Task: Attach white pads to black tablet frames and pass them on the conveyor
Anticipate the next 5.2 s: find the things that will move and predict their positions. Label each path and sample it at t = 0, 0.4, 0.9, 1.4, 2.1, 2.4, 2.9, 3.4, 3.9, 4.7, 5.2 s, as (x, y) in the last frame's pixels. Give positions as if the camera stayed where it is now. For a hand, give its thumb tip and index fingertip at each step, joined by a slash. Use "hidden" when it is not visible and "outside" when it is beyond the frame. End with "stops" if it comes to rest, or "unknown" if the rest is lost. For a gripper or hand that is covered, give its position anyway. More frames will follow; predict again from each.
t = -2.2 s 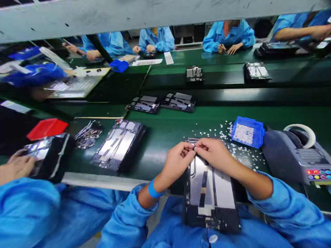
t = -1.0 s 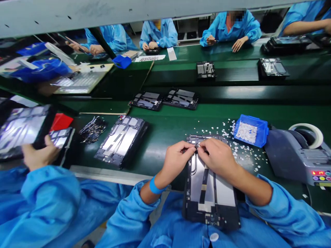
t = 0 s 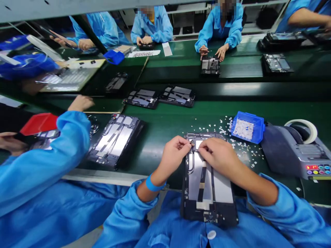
black tablet frame: (208, 179) (209, 178) (208, 178) (208, 179) (208, 179) (208, 178) (205, 175) (204, 173) (212, 178) (207, 179) (210, 177)
small strip of tape: hidden hidden hidden hidden hidden hidden hidden (313, 177) (282, 175) (189, 140) (191, 138)
left hand: (190, 145)/(189, 146) (191, 148)/(193, 150) (182, 146)/(184, 147) (185, 146)/(191, 142) (181, 144)/(191, 142) (183, 144)/(191, 141) (197, 139)/(191, 136) (199, 137)/(190, 136) (195, 146)/(194, 140) (187, 141)/(186, 145) (190, 137)/(190, 142)
right hand: (202, 148)/(201, 150) (198, 147)/(197, 151) (244, 134)/(241, 134) (197, 138)/(199, 145) (200, 149)/(192, 145) (204, 148)/(194, 147) (316, 182)/(309, 177) (316, 173)/(309, 176) (277, 176)/(273, 174) (202, 142)/(195, 140) (205, 142)/(196, 138)

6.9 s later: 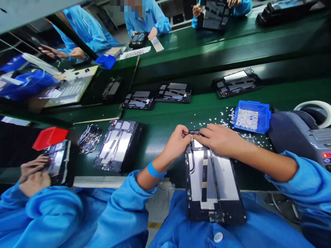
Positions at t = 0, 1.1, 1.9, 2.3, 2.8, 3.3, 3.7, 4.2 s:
black tablet frame: (213, 177) (212, 178) (213, 178) (213, 180) (209, 173) (209, 189) (210, 186) (210, 181)
small strip of tape: hidden hidden hidden hidden (179, 151) (186, 146) (189, 144) (181, 147)
left hand: (189, 137)/(188, 133) (188, 138)/(190, 137) (189, 136)/(189, 139) (184, 140)/(185, 143) (177, 151)/(176, 151) (179, 146)/(183, 147) (187, 146)/(186, 146) (178, 146)/(179, 148)
right hand: (204, 140)/(195, 136) (203, 142)/(196, 138) (202, 141)/(196, 139) (203, 142)/(196, 138) (207, 142)/(195, 139) (193, 148)/(197, 154) (194, 144)/(197, 150) (203, 135)/(200, 135)

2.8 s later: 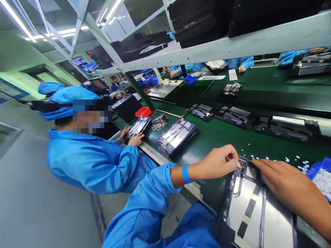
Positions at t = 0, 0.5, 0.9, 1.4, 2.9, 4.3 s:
black tablet frame: (258, 210) (257, 222) (258, 220) (255, 220) (254, 221) (252, 222)
small strip of tape: (239, 165) (247, 165) (251, 165) (238, 164) (248, 161) hidden
left hand: (236, 164)/(237, 163) (239, 161)/(242, 163) (249, 166)/(246, 165) (236, 160)/(236, 164) (246, 161)/(247, 165) (243, 161)/(243, 158)
right hand: (266, 176)/(252, 165) (254, 171)/(255, 179) (256, 168)/(256, 176) (266, 166)/(259, 165) (263, 171)/(251, 164) (263, 172)/(252, 164)

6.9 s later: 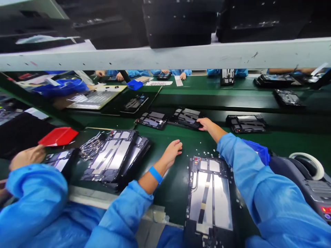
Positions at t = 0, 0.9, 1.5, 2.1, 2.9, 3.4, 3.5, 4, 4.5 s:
left hand: (184, 143)/(181, 142) (201, 199)/(199, 173) (193, 168)/(197, 164) (193, 171)/(197, 167) (195, 177)/(198, 179) (194, 172)/(191, 173) (194, 172)/(191, 173) (193, 176)/(195, 177) (190, 173)/(190, 176)

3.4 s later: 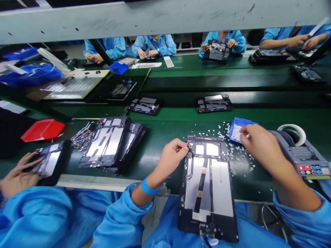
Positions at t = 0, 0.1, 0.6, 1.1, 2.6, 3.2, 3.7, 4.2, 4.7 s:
black tablet frame: (206, 187) (208, 188) (208, 187) (207, 186) (206, 188) (208, 187) (207, 177) (207, 179) (212, 189)
small strip of tape: hidden hidden hidden hidden hidden hidden hidden (305, 182) (208, 149)
left hand: (188, 149)/(186, 150) (188, 149)/(186, 150) (188, 152)/(189, 153) (185, 149)/(184, 152) (181, 152)/(190, 145) (179, 150)/(190, 145) (184, 163)/(184, 145) (172, 158)/(174, 141) (203, 147)/(203, 149)
right hand: (242, 136)/(241, 139) (220, 144)/(218, 145) (198, 149)/(196, 153) (248, 134)/(250, 140) (197, 144)/(197, 146) (231, 156)/(221, 148) (323, 180)/(317, 182) (302, 180)/(300, 185) (213, 150)/(210, 152)

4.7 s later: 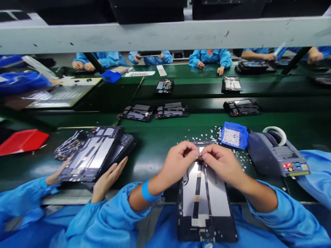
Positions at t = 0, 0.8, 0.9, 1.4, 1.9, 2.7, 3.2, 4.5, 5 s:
black tablet frame: (205, 192) (205, 192) (205, 192) (206, 193) (207, 192) (206, 193) (205, 192) (108, 160) (108, 160)
black tablet frame: (242, 107) (242, 107) (242, 107) (242, 107) (242, 107) (242, 107) (242, 107) hidden (200, 109)
small strip of tape: (200, 154) (187, 149) (186, 149) (189, 149) hidden hidden hidden hidden hidden
left hand: (195, 151)/(195, 153) (181, 158)/(182, 160) (182, 156)/(182, 158) (186, 149)/(187, 153) (187, 147)/(188, 152) (187, 149)/(186, 145) (187, 150)/(186, 146) (110, 144)/(103, 140) (182, 130)/(182, 125)
right hand: (205, 154)/(202, 157) (198, 152)/(190, 149) (198, 152)/(191, 149) (198, 152)/(191, 150) stops

